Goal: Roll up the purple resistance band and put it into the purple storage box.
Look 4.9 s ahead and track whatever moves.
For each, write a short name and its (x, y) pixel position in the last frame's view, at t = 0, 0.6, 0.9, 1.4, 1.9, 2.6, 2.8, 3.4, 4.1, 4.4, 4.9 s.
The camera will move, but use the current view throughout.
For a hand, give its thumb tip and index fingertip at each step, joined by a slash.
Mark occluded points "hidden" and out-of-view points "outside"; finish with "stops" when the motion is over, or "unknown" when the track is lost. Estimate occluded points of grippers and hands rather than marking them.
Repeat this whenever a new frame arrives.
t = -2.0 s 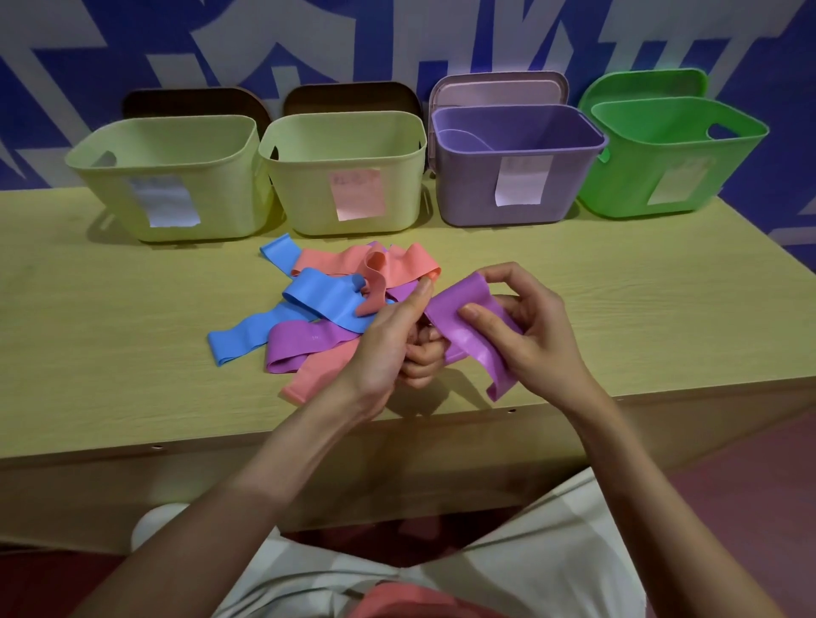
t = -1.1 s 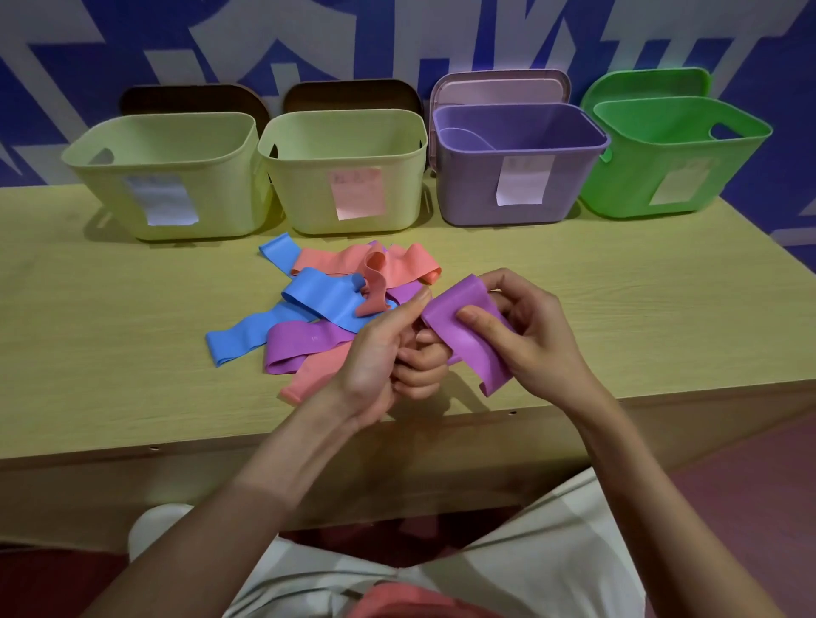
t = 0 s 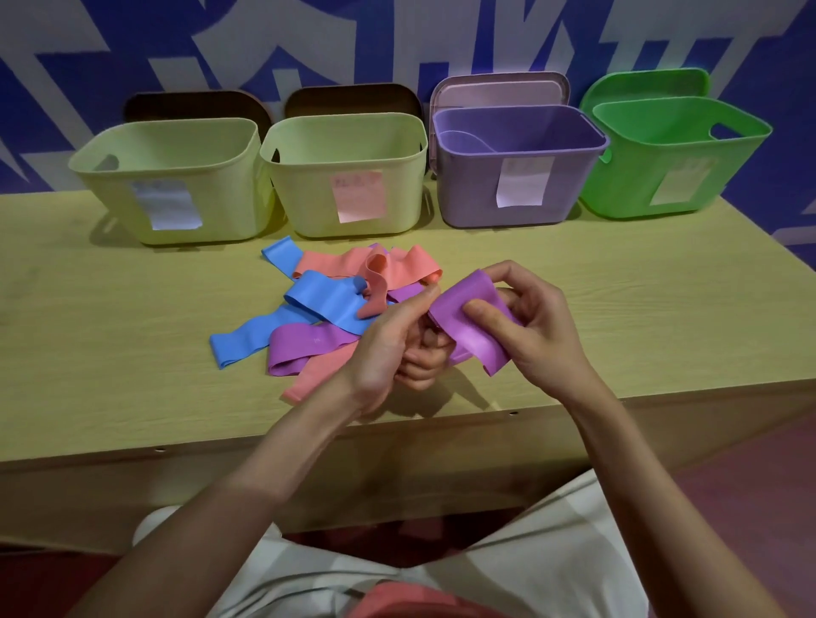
purple resistance band: (468, 316) (463, 310) (470, 308) (474, 316) (458, 300) (458, 318) (452, 325) (476, 269) (524, 98) (519, 142) (525, 182)
left hand: (442, 286)/(428, 340) (428, 285)/(427, 331) (435, 285)/(422, 348) (454, 308)/(449, 338) (436, 283)/(423, 329) (444, 306)/(463, 335) (435, 316)/(457, 322) (470, 274)/(476, 265) (517, 109)/(518, 107) (511, 146)/(516, 148) (513, 177)/(519, 174)
right hand: (457, 302)/(464, 294) (460, 305)/(463, 265) (464, 305)/(457, 274) (460, 308)/(469, 291) (463, 301)/(463, 276) (467, 322)/(463, 295) (460, 334)/(457, 297) (493, 265)/(491, 223) (565, 118)/(564, 111) (565, 91)/(563, 90) (563, 116)/(563, 105)

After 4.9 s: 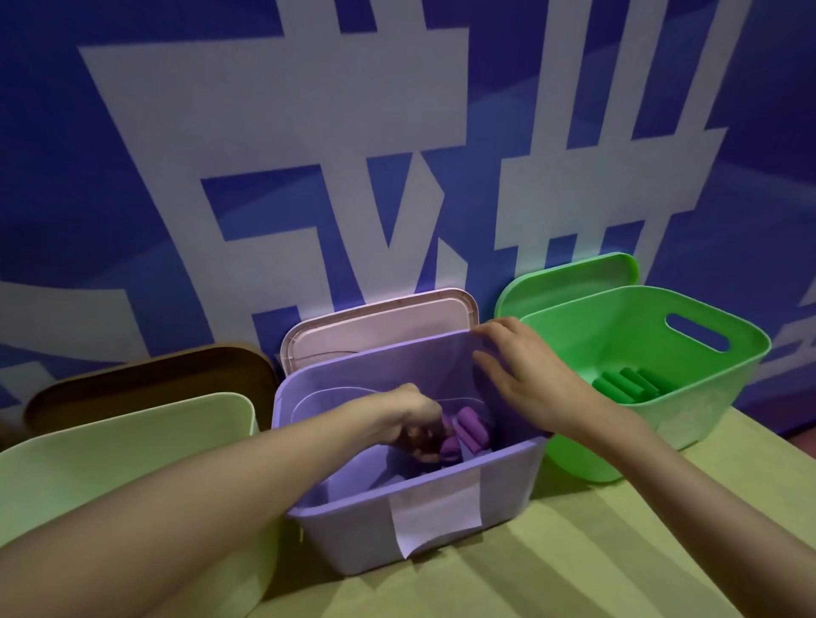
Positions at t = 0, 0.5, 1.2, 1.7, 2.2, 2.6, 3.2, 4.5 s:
left hand: (429, 431)/(436, 430) (442, 430)/(441, 429) (390, 361)/(392, 370) outside outside outside outside unknown
right hand: (475, 353)/(472, 330) (472, 356)/(472, 333) (455, 361)/(460, 331) outside outside outside outside outside

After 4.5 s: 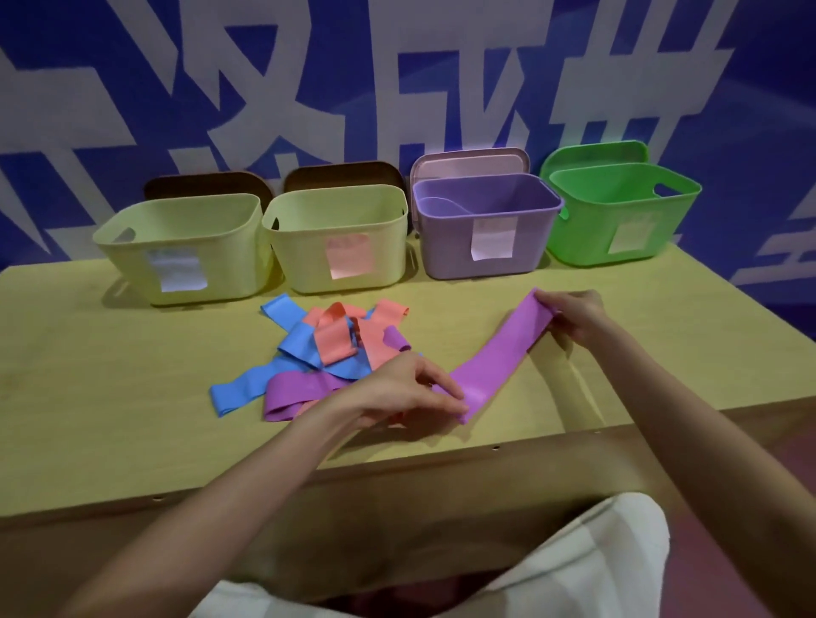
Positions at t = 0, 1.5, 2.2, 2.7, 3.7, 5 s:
purple resistance band: (498, 357) (480, 354) stops
left hand: (463, 410)/(463, 403) (482, 418)/(482, 410) (479, 428)/(478, 419) (472, 427)/(469, 417) (470, 418)/(468, 423) (466, 408)/(466, 409)
right hand: (531, 297)/(545, 304) (457, 286)/(485, 274) (516, 391)/(511, 385) (487, 434)/(487, 425) (484, 418)/(502, 412) (492, 412)/(503, 404)

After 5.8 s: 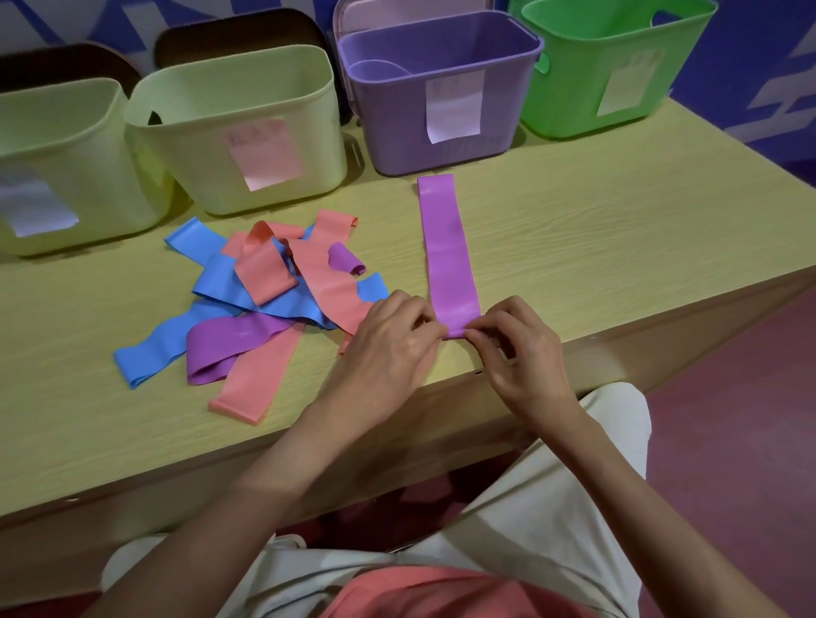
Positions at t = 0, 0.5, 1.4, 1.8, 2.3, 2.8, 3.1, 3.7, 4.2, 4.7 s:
purple resistance band: (447, 259) (447, 257) (446, 250) (446, 260) (434, 290) (424, 288) (419, 298) (427, 307) (418, 293) (428, 298)
left hand: (433, 335)/(434, 332) (420, 347)/(429, 316) (438, 319)/(435, 312) (431, 300)/(429, 295) (410, 316)/(415, 298) (405, 283)/(405, 268) (389, 280)/(403, 259) (389, 279)/(398, 265) (375, 260)/(399, 251) (375, 252)/(390, 309)
right hand: (472, 330)/(473, 326) (472, 319)/(474, 316) (465, 310)/(465, 308) (460, 299)/(455, 302) (435, 302)/(434, 298) (422, 265)/(429, 266) (413, 272)/(419, 266) (417, 262)/(444, 270) (426, 259)/(425, 245) (419, 256)/(417, 243)

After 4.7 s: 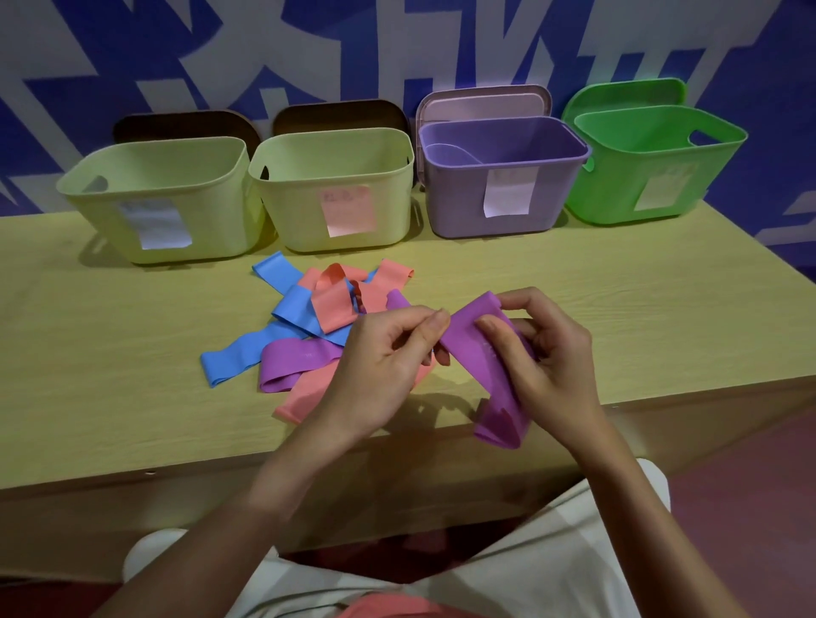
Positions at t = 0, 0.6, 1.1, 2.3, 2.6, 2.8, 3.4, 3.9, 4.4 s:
purple resistance band: (483, 349) (467, 343) (470, 350) (471, 335) (478, 336) (482, 339) (473, 335) (483, 343) (472, 347)
left hand: (447, 309)/(448, 353) (437, 319)/(432, 338) (439, 316)/(434, 359) (437, 307)/(433, 352) (449, 305)/(444, 352) (452, 319)/(443, 354) (443, 313)/(432, 349) (447, 311)/(450, 362) (450, 327)/(446, 354)
right hand: (481, 317)/(481, 307) (467, 330)/(467, 346) (469, 327)/(458, 317) (465, 301)/(465, 319) (473, 305)/(472, 304) (476, 308)/(479, 313) (469, 311)/(490, 348) (467, 316)/(473, 309) (458, 316)/(459, 317)

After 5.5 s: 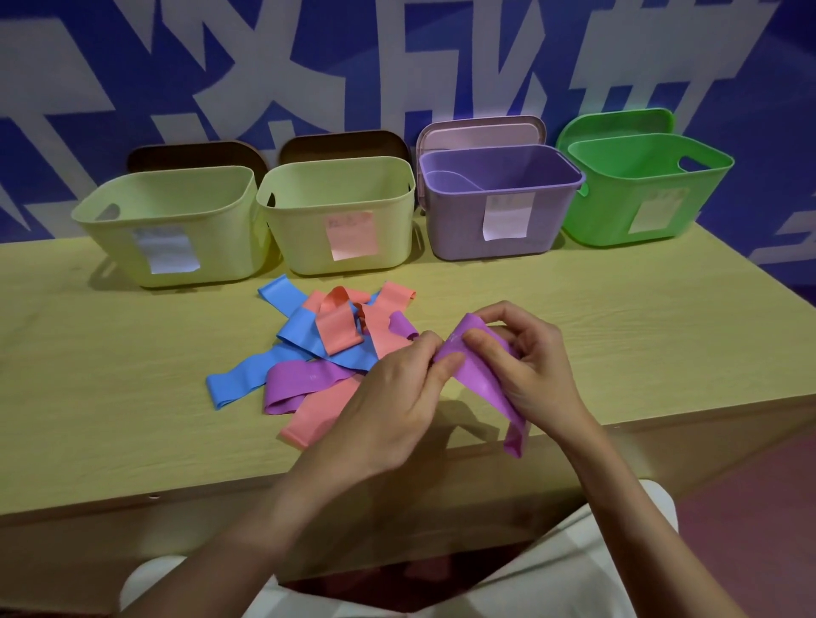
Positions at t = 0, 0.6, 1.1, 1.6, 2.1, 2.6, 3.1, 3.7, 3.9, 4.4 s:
purple resistance band: (473, 358) (475, 352) (475, 353) (485, 352) (469, 347) (477, 355) (461, 347) (462, 350) (465, 352) (459, 338)
left hand: (464, 354)/(442, 378) (436, 338)/(425, 371) (449, 337)/(452, 384) (456, 340)/(447, 375) (439, 339)/(429, 366) (444, 340)/(450, 382) (432, 334)/(428, 368) (432, 328)/(434, 373) (445, 347)/(433, 383) (428, 329)/(430, 373)
right hand: (462, 328)/(463, 330) (467, 333)/(466, 348) (470, 334)/(465, 337) (477, 327)/(479, 331) (463, 335)/(458, 312) (471, 335)/(467, 327) (457, 336)/(457, 319) (460, 333)/(447, 323) (457, 336)/(447, 328) (454, 330)/(442, 305)

